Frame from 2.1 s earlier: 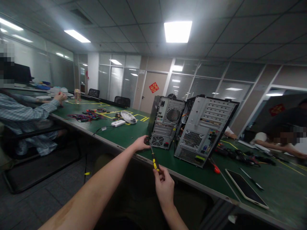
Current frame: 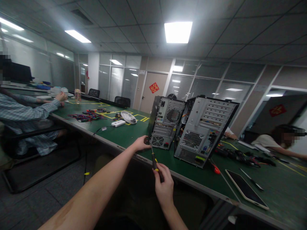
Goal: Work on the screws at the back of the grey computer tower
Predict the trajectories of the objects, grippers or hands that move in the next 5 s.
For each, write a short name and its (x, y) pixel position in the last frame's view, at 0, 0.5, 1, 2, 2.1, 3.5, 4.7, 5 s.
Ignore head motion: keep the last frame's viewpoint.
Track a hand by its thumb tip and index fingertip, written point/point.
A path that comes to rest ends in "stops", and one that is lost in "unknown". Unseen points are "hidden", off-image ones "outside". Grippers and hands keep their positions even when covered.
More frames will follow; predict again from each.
left hand: (151, 147)/(149, 137) (151, 147)/(149, 137) (151, 147)/(149, 138) (151, 147)/(149, 138) (151, 147)/(149, 138) (147, 146)/(149, 138) stops

